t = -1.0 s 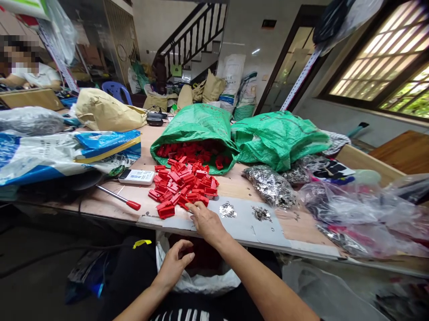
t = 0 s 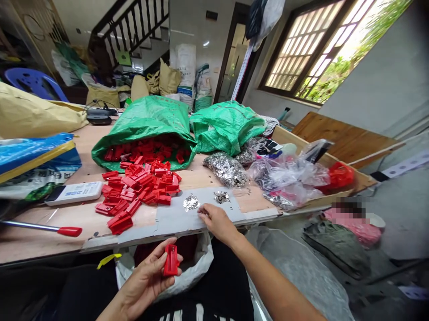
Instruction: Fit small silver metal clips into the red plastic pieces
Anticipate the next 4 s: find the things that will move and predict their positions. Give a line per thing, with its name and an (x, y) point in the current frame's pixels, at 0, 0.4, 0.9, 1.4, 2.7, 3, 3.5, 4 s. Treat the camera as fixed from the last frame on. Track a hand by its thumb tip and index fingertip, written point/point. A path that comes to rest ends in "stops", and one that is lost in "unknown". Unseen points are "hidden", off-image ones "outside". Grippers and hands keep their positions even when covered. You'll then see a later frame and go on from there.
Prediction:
red plastic piece: (171, 260) (173, 259) (172, 247) (171, 229) (174, 235) (173, 236) stops
small silver metal clip: hidden hidden hidden (196, 205) (181, 239) hidden hidden hidden
left hand: (171, 256)/(172, 240) (171, 257)/(173, 241) (173, 247)/(171, 232) (168, 230)/(166, 212) (176, 239)/(172, 218) (173, 237)/(170, 219) (171, 238)/(166, 221) (172, 239)/(169, 224)
right hand: (200, 217)/(196, 215) (199, 206)/(200, 205) (201, 203)/(201, 203) (198, 207)/(196, 207) (182, 247)/(180, 246) (189, 228)/(187, 228) (222, 204)/(219, 200) (219, 203)/(216, 201)

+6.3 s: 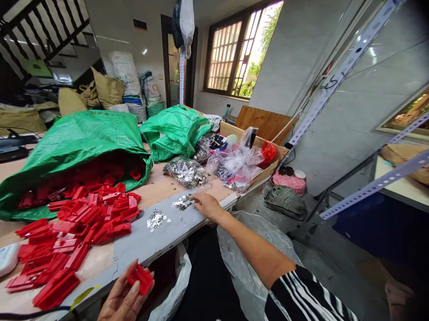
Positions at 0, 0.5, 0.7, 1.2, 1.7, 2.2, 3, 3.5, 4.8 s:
red plastic piece: (140, 277) (141, 278) (138, 277) (143, 267) (146, 270) (144, 271) (140, 269) (136, 264) (141, 266)
small metal pick tool: hidden hidden hidden hidden hidden (169, 247) hidden hidden (157, 241)
small silver metal clip: hidden (197, 207) (196, 207) (181, 221) (152, 258) (153, 255) hidden hidden hidden
left hand: (137, 280)/(133, 260) (138, 279)/(136, 261) (137, 280)/(133, 260) (148, 272)/(134, 264) (149, 273)/(144, 256) (148, 278)/(142, 259) (145, 271)/(139, 260) (141, 266)/(135, 256) (144, 269)/(141, 255)
right hand: (195, 204)/(190, 201) (201, 207)/(197, 206) (200, 208)/(198, 208) (185, 222)/(184, 223) (157, 260)/(151, 264) (157, 256)/(160, 256) (171, 218)/(170, 218) (166, 218)/(167, 219) (149, 251)/(155, 253)

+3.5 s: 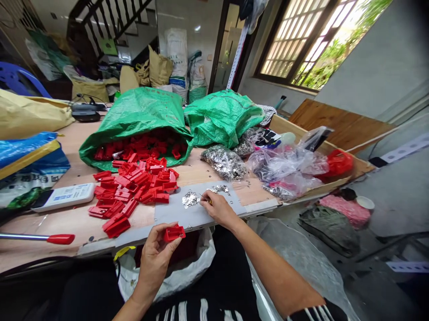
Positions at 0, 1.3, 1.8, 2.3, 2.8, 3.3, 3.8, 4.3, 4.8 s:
red plastic piece: (174, 234) (179, 237) (178, 233) (178, 229) (173, 219) stops
left hand: (179, 237)/(173, 226) (181, 240)/(180, 228) (182, 239)/(178, 226) (181, 234)/(179, 221) (174, 225)/(179, 210) (174, 224)/(179, 211) (173, 224)/(179, 213) (173, 225)/(180, 215) (171, 225)/(181, 211)
right hand: (202, 203)/(202, 203) (185, 226)/(190, 230) (190, 224)/(195, 228) (189, 223)/(189, 221) (187, 226)/(184, 225) (187, 225)/(183, 225) (185, 223)/(182, 224) (184, 226)/(181, 225) (183, 223)/(179, 222)

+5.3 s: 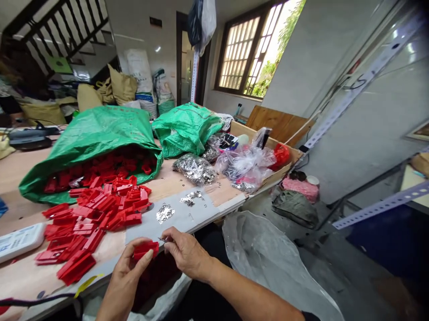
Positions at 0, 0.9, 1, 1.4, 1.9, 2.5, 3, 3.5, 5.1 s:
red plastic piece: (145, 251) (155, 257) (153, 255) (153, 253) (155, 255) (150, 267) hidden hidden hidden
small metal pick tool: hidden hidden hidden hidden (168, 245) (164, 255) hidden hidden hidden
left hand: (152, 253)/(148, 243) (148, 251)/(153, 246) (147, 250)/(152, 245) (147, 249)/(151, 243) (150, 252)/(153, 248) (148, 265)/(149, 260) (149, 278)/(145, 265) (148, 277)/(146, 271) unknown
right hand: (166, 245)/(159, 239) (163, 246)/(156, 247) (162, 248)/(154, 245) (162, 249)/(155, 242) (158, 257)/(157, 247) (154, 267)/(155, 258) (164, 232)/(163, 228) (135, 221)/(134, 214) (203, 198)/(200, 198)

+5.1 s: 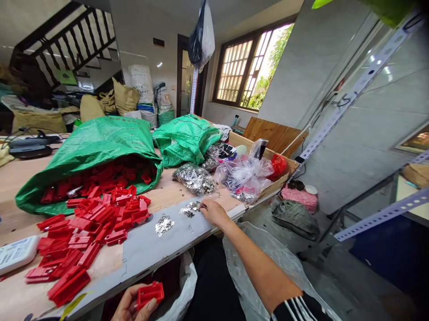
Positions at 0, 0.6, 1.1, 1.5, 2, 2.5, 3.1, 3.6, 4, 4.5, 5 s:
red plastic piece: hidden hidden hidden hidden (147, 269) (147, 276) (149, 278) (148, 276) (143, 277) (135, 265) (134, 265)
small metal pick tool: hidden hidden hidden hidden (183, 250) (178, 253) (171, 256) (170, 249) (169, 244) (169, 238) hidden
small silver metal clip: hidden hidden hidden (206, 207) (169, 251) (157, 264) hidden hidden hidden hidden hidden
small silver metal clip: hidden hidden hidden hidden hidden hidden hidden hidden hidden (156, 242) (148, 264)
right hand: (203, 208)/(200, 208) (203, 210)/(200, 207) (201, 211)/(201, 210) (208, 211)/(205, 210) (173, 255)/(170, 254) (161, 269)/(153, 271) (158, 268)/(164, 262) (168, 240)/(168, 240) (163, 228)/(163, 228) (159, 243)/(155, 245) (153, 267)/(147, 272)

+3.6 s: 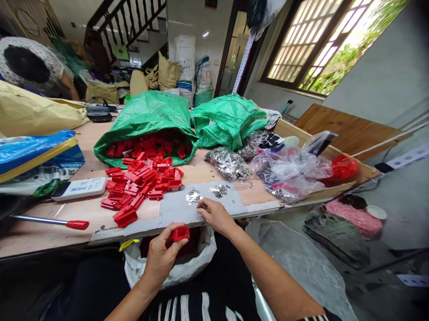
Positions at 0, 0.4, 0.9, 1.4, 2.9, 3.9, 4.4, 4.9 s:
red plastic piece: (180, 234) (177, 233) (174, 221) (174, 221) (176, 215) stops
small metal pick tool: (202, 220) (201, 215) (200, 210) hidden hidden hidden hidden hidden
small silver metal clip: hidden hidden (189, 210) (183, 225) hidden hidden hidden hidden
left hand: (184, 238)/(183, 226) (181, 237)/(179, 226) (175, 224)/(171, 207) (175, 223)/(174, 207) (180, 220)/(182, 209) stops
right hand: (198, 212)/(198, 212) (194, 202)/(193, 201) (192, 211)/(188, 212) (186, 228)/(182, 230) (191, 219)/(185, 219) (188, 220)/(185, 222) stops

